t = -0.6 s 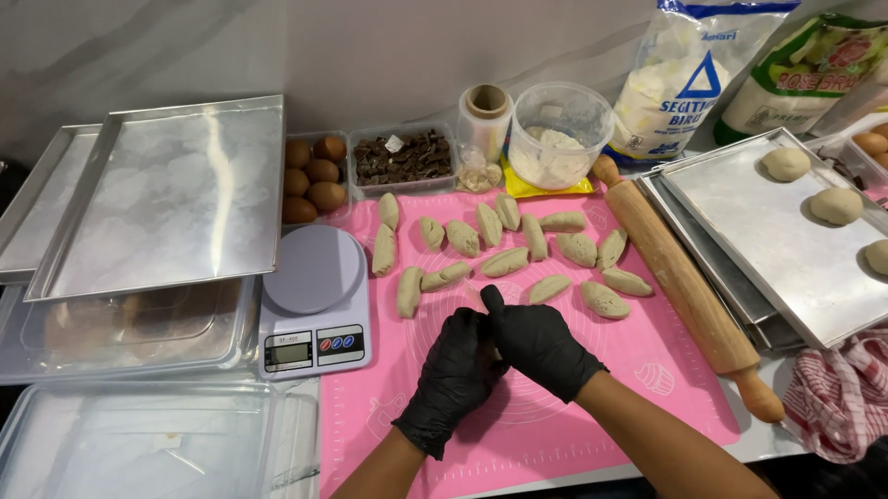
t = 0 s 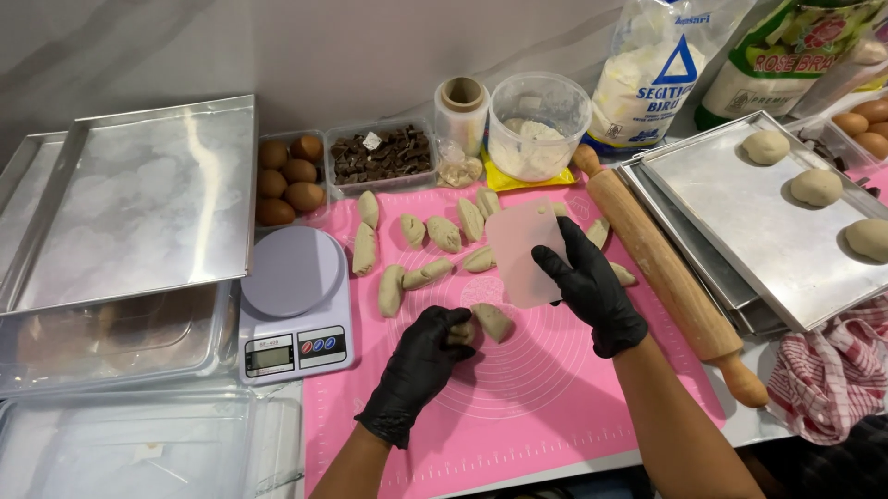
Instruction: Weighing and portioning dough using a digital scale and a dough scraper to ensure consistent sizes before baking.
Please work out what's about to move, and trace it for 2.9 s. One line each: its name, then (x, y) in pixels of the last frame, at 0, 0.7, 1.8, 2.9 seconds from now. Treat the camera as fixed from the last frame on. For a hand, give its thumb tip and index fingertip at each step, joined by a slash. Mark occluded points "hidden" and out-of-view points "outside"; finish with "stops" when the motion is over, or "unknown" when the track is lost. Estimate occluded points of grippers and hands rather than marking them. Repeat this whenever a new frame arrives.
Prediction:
pink plastic dough scraper: (527, 252) (526, 253) (524, 250) (573, 217)
small dough piece: (462, 331) (444, 310) (439, 323) (425, 323)
left hand: (466, 348)/(471, 315) (458, 321)/(451, 301) (447, 332)/(449, 307) (514, 349)/(508, 308)
right hand: (535, 248)/(545, 214) (525, 251)/(543, 217) (525, 252)/(546, 221) (563, 218)/(595, 198)

